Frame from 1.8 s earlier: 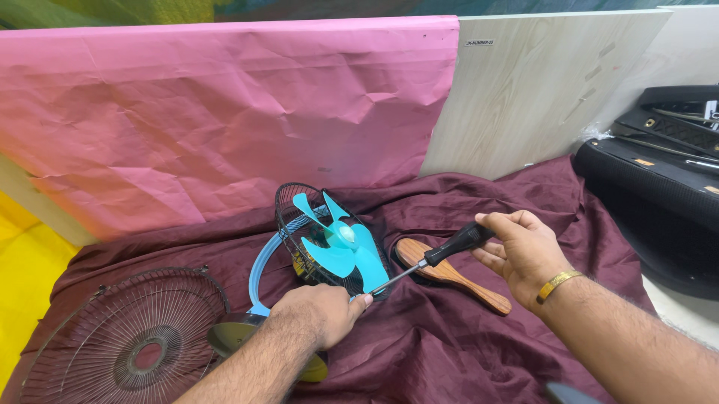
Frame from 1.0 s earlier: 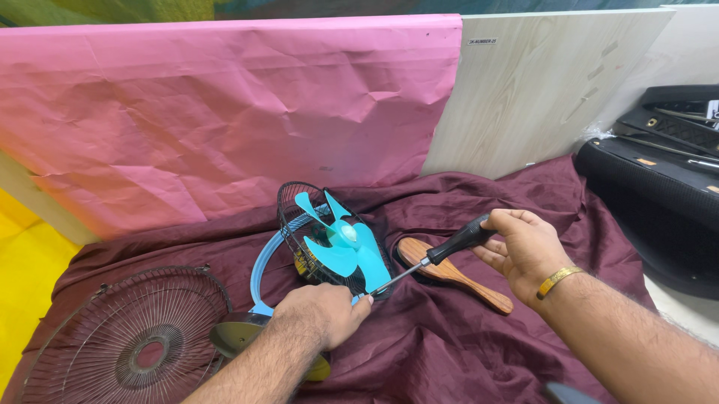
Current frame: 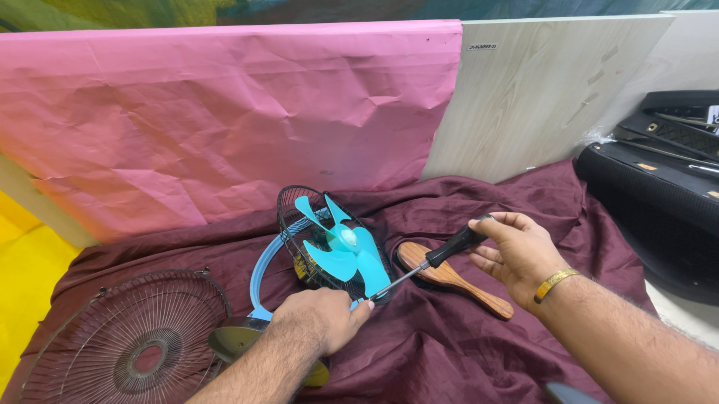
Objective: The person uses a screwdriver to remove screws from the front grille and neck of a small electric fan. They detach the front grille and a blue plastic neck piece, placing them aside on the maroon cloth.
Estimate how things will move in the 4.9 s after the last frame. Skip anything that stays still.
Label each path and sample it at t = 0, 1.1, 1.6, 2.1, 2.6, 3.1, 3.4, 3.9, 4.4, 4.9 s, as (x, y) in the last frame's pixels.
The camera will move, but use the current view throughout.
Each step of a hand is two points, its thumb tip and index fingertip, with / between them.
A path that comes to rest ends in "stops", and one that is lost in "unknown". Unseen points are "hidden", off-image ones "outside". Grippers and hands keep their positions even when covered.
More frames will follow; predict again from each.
right hand: (477, 227)/(489, 218) (480, 227)/(489, 216) (476, 222)/(489, 210) (480, 221)/(486, 209) (477, 213)/(481, 202) (473, 206)/(477, 196) (474, 205)/(475, 192) (469, 208)/(477, 199) (468, 212)/(478, 207) (460, 210)/(470, 200)

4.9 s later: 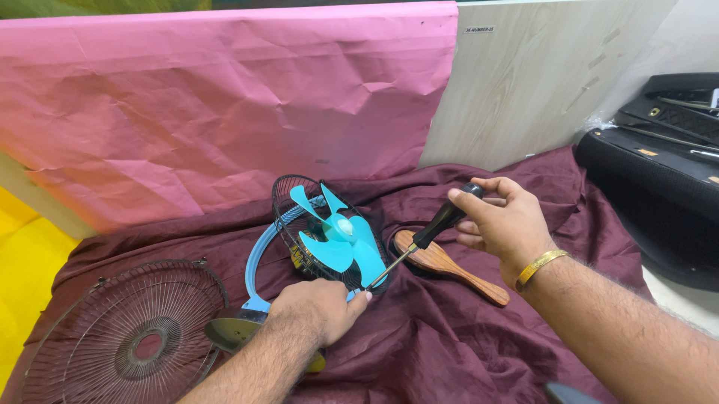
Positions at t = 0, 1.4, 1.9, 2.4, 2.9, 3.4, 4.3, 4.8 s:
black-handled screwdriver: (422, 239) (424, 238) (423, 237) (414, 247) (441, 257) (448, 346) (438, 354) (430, 353)
right hand: (457, 199)/(467, 189) (457, 201)/(477, 185) (455, 200)/(471, 179) (448, 215)/(462, 197) (484, 201)/(477, 200) (361, 286)/(374, 302) (367, 292)/(368, 294) (365, 295)/(363, 292)

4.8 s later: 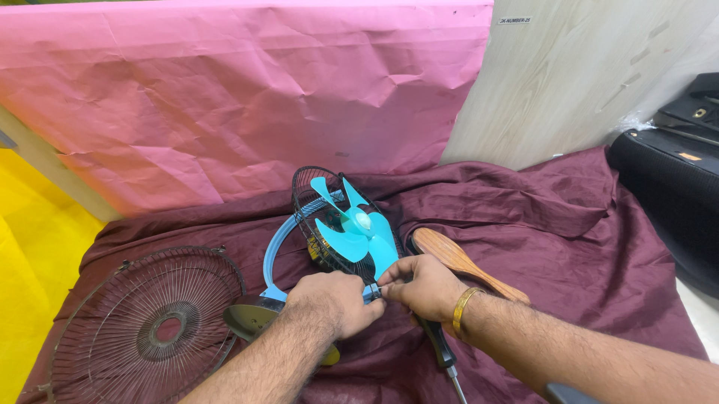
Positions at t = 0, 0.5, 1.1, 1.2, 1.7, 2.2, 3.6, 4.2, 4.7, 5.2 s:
black-handled screwdriver: (445, 357) (441, 353) (462, 360) (459, 362) (450, 380) outside (455, 305) (452, 275) (443, 283) (436, 281)
small metal screw: (379, 288) (380, 288) (387, 293) (386, 295) (374, 316) outside hidden hidden hidden hidden
left hand: (382, 307)/(348, 303) (382, 306)/(349, 303) (383, 310)/(349, 301) (381, 309)/(348, 304) (365, 322)/(361, 318) outside (386, 301)/(375, 283) (357, 292)/(355, 281) (350, 310)/(351, 286) (349, 314)/(352, 286)
right hand: (381, 293)/(379, 290) (383, 291)/(381, 289) (392, 297)/(392, 294) (390, 299)/(390, 297) (374, 320)/(374, 317) (360, 386)/(361, 378) (452, 287)/(456, 268) (491, 242)/(491, 246) (492, 257)/(486, 266) (486, 254)/(480, 264)

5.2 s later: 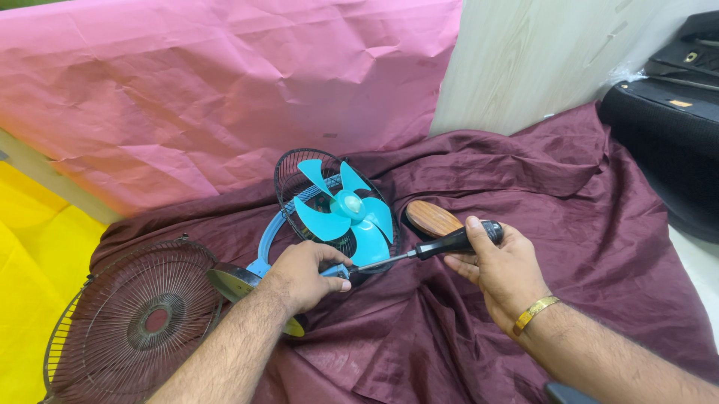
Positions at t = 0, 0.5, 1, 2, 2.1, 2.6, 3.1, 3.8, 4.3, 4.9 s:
black-handled screwdriver: (428, 250) (424, 251) (424, 255) (420, 245) stops
right hand: (473, 220)/(469, 230) (465, 222)/(462, 231) (465, 235)/(467, 224) (463, 218)/(475, 202) (463, 215)/(475, 203) (460, 208)/(474, 203) (462, 208)/(474, 200) (462, 207)/(471, 199) (463, 209)/(475, 202) (467, 208)/(476, 205)

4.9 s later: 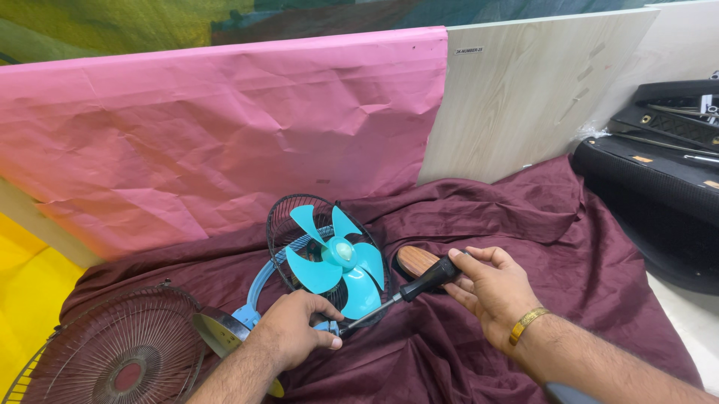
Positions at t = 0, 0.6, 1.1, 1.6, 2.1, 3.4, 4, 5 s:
black-handled screwdriver: (409, 292) (408, 289) (408, 288) (407, 286) (407, 288) (404, 284) (403, 285) (344, 376)
left hand: (336, 350)/(337, 319) (337, 349)/(337, 318) (338, 348)/(338, 317) (338, 347)/(338, 316) (338, 349)/(339, 318) (339, 347)/(338, 326) (338, 347)/(337, 326) (340, 326)/(342, 317)
right hand: (457, 254)/(465, 251) (457, 252)/(464, 248) (453, 250)/(462, 245) (452, 249)/(464, 243) (452, 247)/(465, 243) (449, 246)/(459, 234) (448, 251)/(460, 239) outside/(374, 400)

